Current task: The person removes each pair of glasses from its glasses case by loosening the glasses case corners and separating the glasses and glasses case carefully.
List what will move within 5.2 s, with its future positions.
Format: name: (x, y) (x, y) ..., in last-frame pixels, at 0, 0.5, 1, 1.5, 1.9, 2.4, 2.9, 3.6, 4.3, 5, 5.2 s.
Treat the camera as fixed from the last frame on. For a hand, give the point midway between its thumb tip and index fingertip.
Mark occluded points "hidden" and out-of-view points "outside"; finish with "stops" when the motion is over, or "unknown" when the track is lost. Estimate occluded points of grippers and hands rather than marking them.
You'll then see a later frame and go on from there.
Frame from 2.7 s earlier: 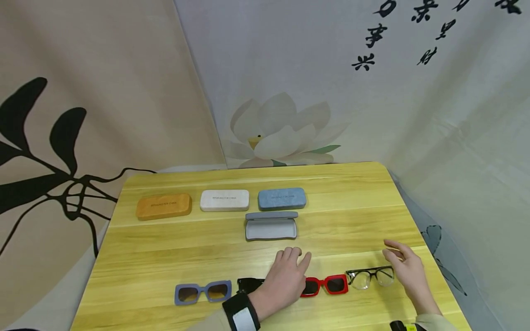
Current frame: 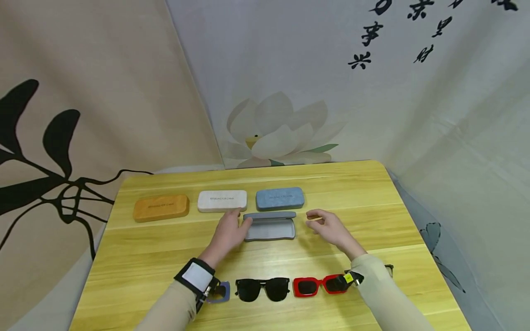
left hand: (243, 212) (241, 212) (243, 214) (243, 216) (244, 216) (244, 218) (243, 219) (244, 222) (244, 225) stops
right hand: (301, 218) (292, 219) (287, 218) (286, 217) (285, 215) (285, 217) (286, 220) (286, 222) (286, 224) stops

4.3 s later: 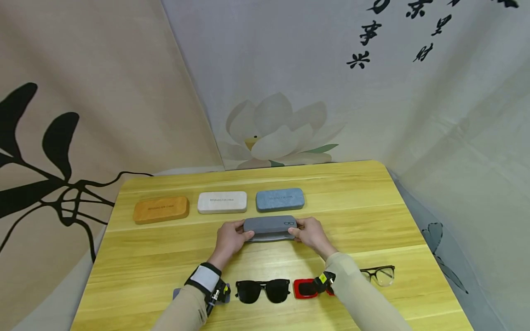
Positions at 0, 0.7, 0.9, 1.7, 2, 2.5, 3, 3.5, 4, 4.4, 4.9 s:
gray glasses case: (270, 229) (270, 229) (270, 229) (270, 229) (270, 229) (270, 230) (270, 230) (270, 230) (271, 230) (275, 231) (285, 227)
left hand: (244, 226) (244, 229) (244, 229) (244, 230) (245, 231) (244, 232) (245, 232) (245, 232) (245, 232) (250, 232) (260, 230)
right hand: (286, 225) (286, 227) (286, 227) (286, 229) (287, 229) (286, 229) (285, 230) (286, 230) (286, 230) (291, 230) (302, 226)

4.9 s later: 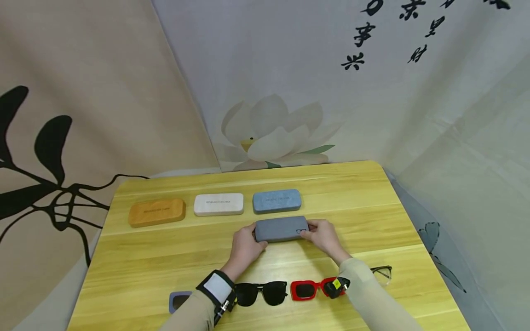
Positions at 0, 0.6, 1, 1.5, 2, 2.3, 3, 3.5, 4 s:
gray glasses case: (282, 229) (293, 223) (302, 220) (313, 216) (321, 210) (328, 207) (334, 202) (333, 200) (332, 197)
left hand: (257, 232) (268, 228) (275, 224) (286, 219) (296, 214) (305, 212) (314, 208) stops
right hand: (298, 227) (310, 222) (319, 217) (330, 212) (337, 207) (344, 205) (351, 200) (348, 197) (348, 195)

